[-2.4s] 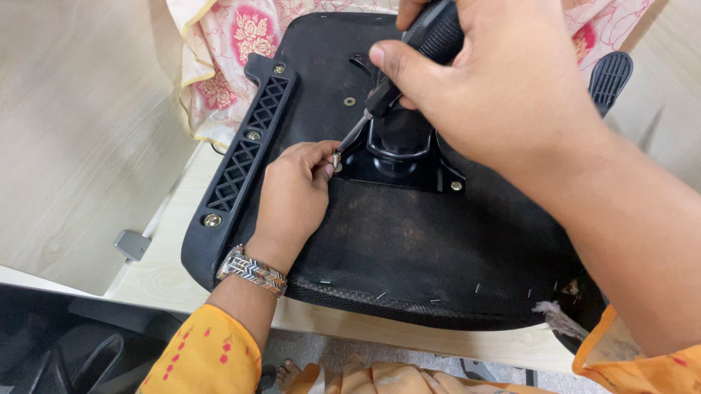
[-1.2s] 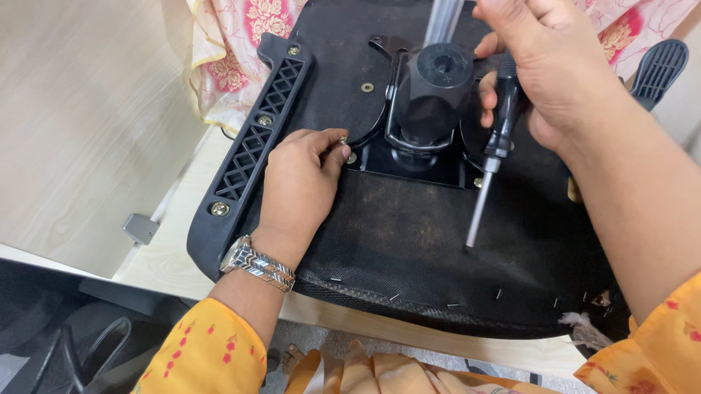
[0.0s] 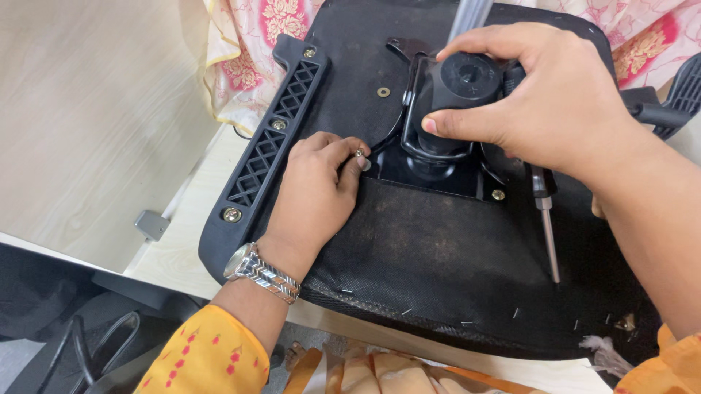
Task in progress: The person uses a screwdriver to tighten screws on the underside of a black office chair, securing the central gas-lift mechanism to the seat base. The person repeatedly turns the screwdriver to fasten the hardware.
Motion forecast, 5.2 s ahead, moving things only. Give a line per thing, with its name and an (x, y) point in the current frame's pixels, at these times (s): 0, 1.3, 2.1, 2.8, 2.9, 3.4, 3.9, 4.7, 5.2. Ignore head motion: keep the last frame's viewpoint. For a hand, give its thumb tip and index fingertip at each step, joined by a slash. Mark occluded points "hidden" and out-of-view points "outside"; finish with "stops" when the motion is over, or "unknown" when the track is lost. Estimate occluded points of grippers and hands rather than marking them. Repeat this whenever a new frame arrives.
black-handled screwdriver: (540, 181) (542, 191) (569, 186) hidden hidden hidden (429, 77) (425, 78) (428, 83)
left hand: (359, 157)/(365, 152) (375, 164)/(361, 159) (366, 161)/(365, 158) (359, 160)/(360, 156) (361, 164)/(359, 161) (369, 164)/(365, 153) (375, 161)/(369, 147) (385, 156)/(372, 153) (386, 157)/(373, 154)
right hand: (435, 127)/(448, 71) (429, 125)/(447, 64) (444, 90)/(470, 15) (366, 160)/(365, 151) (373, 157)/(373, 158) (375, 151)/(372, 153) outside/(439, 10) (467, 17)/(459, 41) (453, 26)/(448, 47)

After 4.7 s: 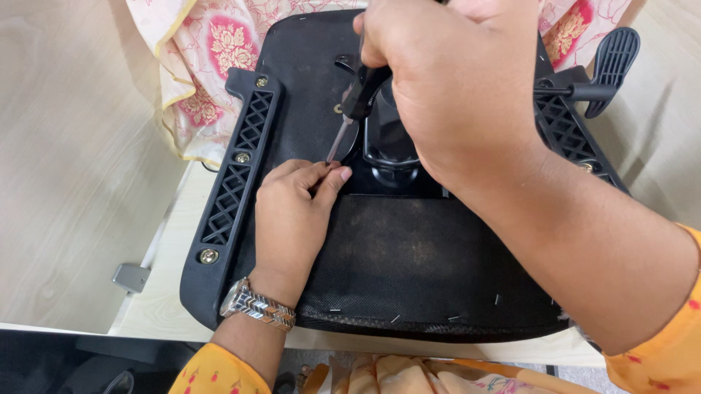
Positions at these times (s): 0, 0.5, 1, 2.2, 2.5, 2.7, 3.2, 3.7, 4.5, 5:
black-handled screwdriver: (359, 96) (361, 101) (363, 101) (342, 72) (334, 68) (333, 65) (338, 76) (326, 68) (333, 69) (337, 73)
left hand: (346, 170)/(334, 168) (347, 170)/(335, 168) (347, 175)/(335, 162) (343, 173)/(329, 169) (339, 170)/(331, 166) (336, 169)/(331, 165) (337, 173)/(327, 163) stops
right hand: (385, 35)/(381, 59) (373, 46)/(371, 66) (383, 50)/(375, 72) (302, 52)/(317, 27) (314, 66)/(307, 13) (308, 69)/(339, 22) (296, 53)/(322, 1) (304, 71)/outside (316, 71)/outside (319, 66)/outside

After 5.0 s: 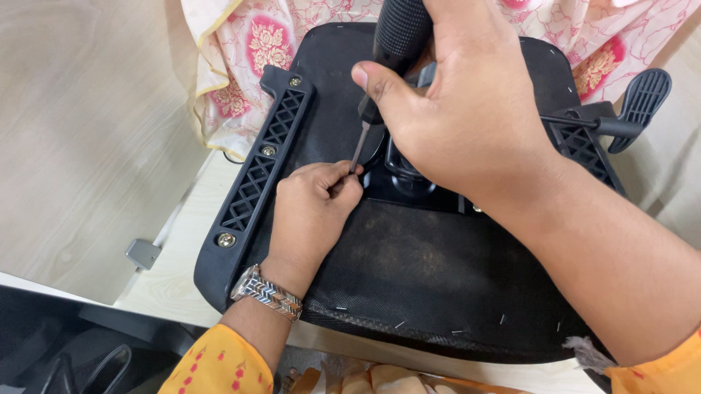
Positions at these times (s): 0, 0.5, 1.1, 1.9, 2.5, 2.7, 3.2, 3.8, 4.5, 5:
black-handled screwdriver: (381, 79) (398, 85) (413, 97) (412, 107) (419, 103) (419, 96) (406, 92) (407, 75) (422, 80) (409, 77)
right hand: (364, 71)/(391, 2) (384, 79)/(417, 11) (398, 105)/(427, 12) (398, 94)/(430, 43) (418, 92)/(448, 49) (414, 84)/(446, 40) (398, 100)/(419, 29) (369, 67)/outside (407, 76)/(423, 5) (363, 78)/(382, 4)

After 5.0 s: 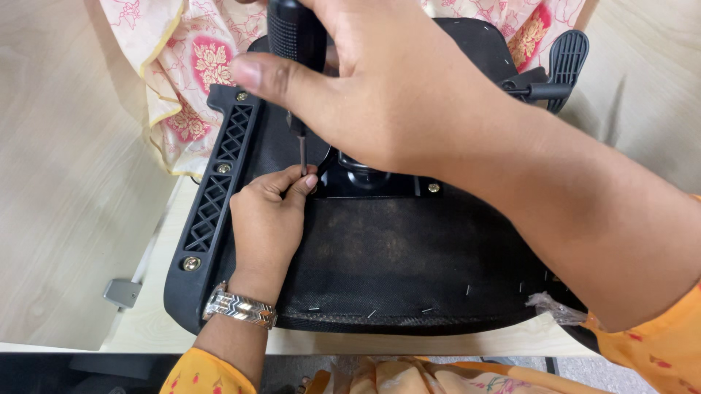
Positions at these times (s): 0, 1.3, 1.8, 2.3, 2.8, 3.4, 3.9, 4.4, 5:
black-handled screwdriver: (299, 77) (316, 79) (308, 77) (325, 90) (317, 96) (316, 96) (316, 98) (314, 92) (323, 99)
right hand: (255, 84)/(250, 13) (278, 63)/(332, 12) (286, 85)/(293, 12) (288, 72)/(307, 14) (265, 86)/(293, 30) (290, 98)/(298, 38) (312, 111)/(299, 51) (299, 107)/(298, 37) (306, 94)/(325, 43)

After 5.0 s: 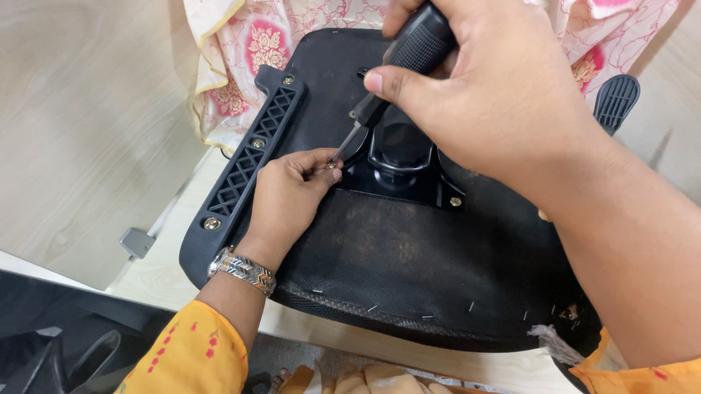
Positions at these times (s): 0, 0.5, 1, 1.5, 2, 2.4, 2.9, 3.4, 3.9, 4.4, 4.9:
black-handled screwdriver: (386, 88) (452, 94) (443, 91) (440, 108) (425, 116) (418, 115) (425, 123) (419, 125) (415, 124) (417, 119) (415, 109)
left hand: (339, 175)/(339, 157) (334, 171)/(340, 155) (337, 181)/(340, 160) (335, 171)/(338, 158) (328, 175)/(335, 160) (325, 175)/(331, 157) (330, 183)/(335, 162) (332, 179)/(329, 160) (322, 161)/(320, 162) (319, 177)/(325, 165) (320, 178)/(321, 170)
right hand: (371, 80)/(400, 35) outside (378, 125)/(428, 66) (373, 122)/(426, 77) (384, 124)/(422, 96) (377, 118)/(412, 92) (373, 127)/(415, 102) (369, 125)/(407, 109) (365, 126)/(405, 104) (371, 119)/(407, 100) (373, 111)/(407, 91)

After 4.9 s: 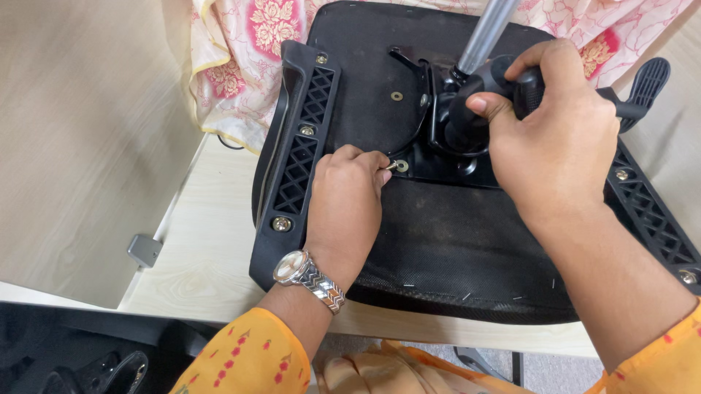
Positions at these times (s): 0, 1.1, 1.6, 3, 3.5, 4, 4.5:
black-handled screwdriver: (529, 96) (527, 112) (514, 104) (436, 153) (412, 146) (413, 151) (418, 154)
small metal screw: (392, 165) (393, 168) (391, 167) (374, 155) stops
left hand: (386, 170)/(385, 162) (389, 173)/(387, 169) (389, 175)/(384, 172) (377, 156)/(378, 147) (377, 159)/(379, 148) stops
right hand: (472, 98)/(522, 77) (464, 128)/(521, 89) (462, 115)/(522, 82) (422, 163)/(432, 145) (403, 157)/(409, 146) (408, 166)/(410, 151) (410, 172)/(413, 158)

